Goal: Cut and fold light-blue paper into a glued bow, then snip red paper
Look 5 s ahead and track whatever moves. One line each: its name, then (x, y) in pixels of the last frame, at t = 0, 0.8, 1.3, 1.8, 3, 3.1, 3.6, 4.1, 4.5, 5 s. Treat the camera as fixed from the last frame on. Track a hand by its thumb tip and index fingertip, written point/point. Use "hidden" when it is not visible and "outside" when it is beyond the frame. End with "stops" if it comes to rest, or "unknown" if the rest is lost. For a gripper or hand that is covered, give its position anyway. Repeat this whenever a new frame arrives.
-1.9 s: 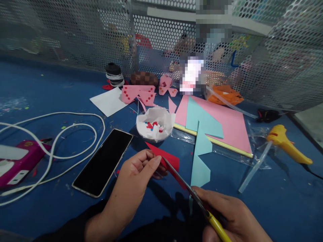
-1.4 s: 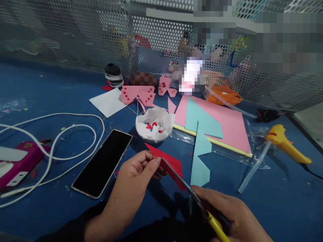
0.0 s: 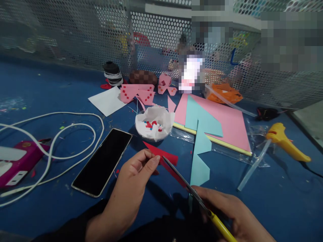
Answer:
red paper strip: (171, 171) (171, 172) (176, 176) (176, 177) (174, 176) (174, 176) (175, 177) (175, 176) (174, 177) (176, 179)
left hand: (160, 155)/(160, 163) (161, 156)/(160, 163) (164, 159)/(163, 171) (163, 160)/(165, 168) (162, 158)/(163, 166) (162, 158)/(164, 166) stops
right hand: outside/(182, 194) outside/(182, 194) outside/(183, 188) outside/(183, 187) outside/(183, 188) outside/(184, 187) outside/(183, 187) (193, 240)/(183, 186) outside/(185, 185) outside/(184, 187)

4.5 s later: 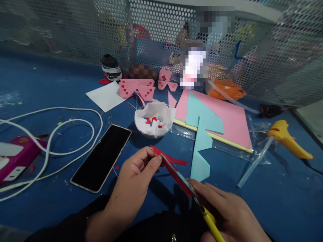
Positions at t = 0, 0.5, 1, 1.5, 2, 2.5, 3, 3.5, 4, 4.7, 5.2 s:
yellow-handled scissors: (200, 205) (200, 206) (200, 207) (202, 207) (204, 209) (204, 208) (218, 199) (213, 205) (192, 169) (202, 172) (208, 182)
red paper strip: (174, 174) (175, 176) (175, 175) (174, 176) (175, 178) (174, 176) (165, 182) (140, 201) (169, 186) (173, 199) (159, 207)
left hand: (161, 154)/(165, 162) (162, 154)/(166, 164) (163, 154)/(165, 165) (162, 155)/(165, 163) (165, 157)/(166, 165) (165, 156)/(166, 166) (166, 158)/(164, 158) (164, 168)/(165, 163) (180, 170)/(175, 161) (179, 180)/(175, 179) (178, 184)/(174, 180)
right hand: outside/(184, 182) outside/(184, 184) outside/(182, 186) outside/(181, 191) outside/(181, 193) (195, 239)/(181, 189) outside/(193, 187) (200, 229)/(192, 189) (172, 191)/(184, 151) (175, 189)/(186, 156) (185, 195)/(187, 168)

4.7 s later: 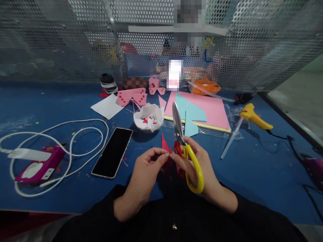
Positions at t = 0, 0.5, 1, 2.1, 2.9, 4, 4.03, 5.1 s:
yellow-handled scissors: (184, 145) (186, 148) (199, 174) (202, 164) (187, 164) (207, 157) (207, 157) (203, 157)
red paper strip: (167, 165) (159, 173) (149, 171) (148, 168) (170, 185) (193, 173) stops
red paper triangle: (165, 144) (165, 144) (165, 144) (165, 144) (165, 144) (165, 148) (162, 145) (90, 112)
left hand: (170, 153)/(168, 155) (170, 156)/(168, 156) (161, 150)/(162, 150) (160, 149)/(159, 150) (175, 163)/(175, 163) (167, 151)/(162, 155) (165, 150)/(159, 155) (152, 134)/(150, 137)
right hand: (167, 156)/(174, 138) (173, 158)/(173, 143) (193, 199)/(185, 161) (190, 170)/(188, 158) (170, 174)/(173, 156) (191, 162)/(192, 147) (192, 162)/(192, 147) (190, 161)/(188, 148)

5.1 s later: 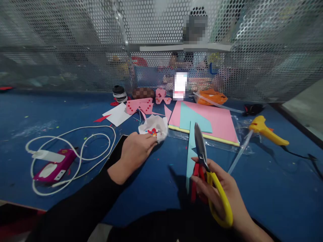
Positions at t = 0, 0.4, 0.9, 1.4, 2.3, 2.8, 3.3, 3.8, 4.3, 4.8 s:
yellow-handled scissors: (207, 171) (215, 170) (188, 168) (176, 157) (191, 178) (185, 191) (183, 190) stops
red paper strip: (194, 186) (197, 189) (167, 200) (152, 201) (151, 160) (151, 158) hidden hidden hidden (151, 155)
white paper bowl of confetti: (154, 130) (157, 154) stops
left hand: (156, 143)/(154, 146) (158, 175)/(160, 169) (173, 191)/(170, 198) (161, 185)/(159, 186) (152, 159)/(153, 164) (151, 158)/(152, 162) (151, 158)/(152, 166) (152, 158)/(152, 166) (152, 159)/(152, 165) (152, 156)/(152, 163)
right hand: (193, 175)/(192, 160) (195, 174)/(196, 158) (167, 176)/(170, 156) (156, 167)/(160, 150) (184, 200)/(180, 161) (178, 209)/(172, 173) (174, 203)/(170, 173) (173, 207)/(169, 175) (169, 204)/(168, 174) (174, 198)/(169, 173)

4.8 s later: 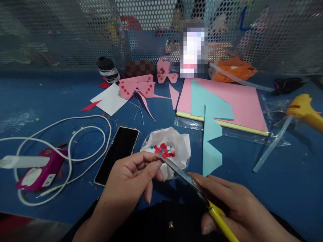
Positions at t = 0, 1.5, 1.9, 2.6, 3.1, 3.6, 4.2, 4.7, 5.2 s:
left hand: (161, 160)/(162, 169) (158, 159)/(160, 165) (159, 158)/(159, 164) (160, 159)/(160, 163) (157, 155)/(157, 159) (158, 158)/(160, 163) (159, 157)/(159, 162) (160, 157)/(160, 164) (158, 156)/(157, 160)
right hand: (196, 217)/(183, 177) (196, 224)/(183, 176) (192, 214)/(182, 177) (194, 215)/(183, 178) (194, 229)/(187, 174) (196, 211)/(185, 177) (195, 214)/(184, 178) (195, 210)/(184, 178) (192, 226)/(185, 176)

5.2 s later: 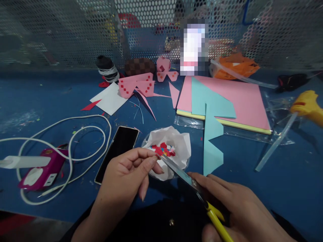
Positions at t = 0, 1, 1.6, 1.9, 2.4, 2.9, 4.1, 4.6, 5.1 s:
yellow-handled scissors: (205, 202) (205, 205) (207, 203) (209, 203) (205, 206) (204, 205) (217, 197) (213, 195) (226, 206)
red paper strip: (158, 157) hidden (159, 159) (158, 157) hidden hidden (150, 159) (149, 164) (167, 184)
left hand: (157, 156)/(157, 159) (159, 157)/(159, 163) (159, 157)/(159, 164) (157, 155)/(157, 161) (158, 158)/(158, 163) (158, 158)/(159, 164) (151, 157)/(151, 159) (150, 162)/(148, 168) (167, 184)/(164, 185)
right hand: (193, 226)/(185, 176) (199, 212)/(185, 180) (196, 208)/(184, 178) (194, 225)/(187, 173) (197, 216)/(186, 177) (198, 211)/(186, 178) (202, 215)/(192, 177) (199, 227)/(192, 179) (205, 211)/(197, 185)

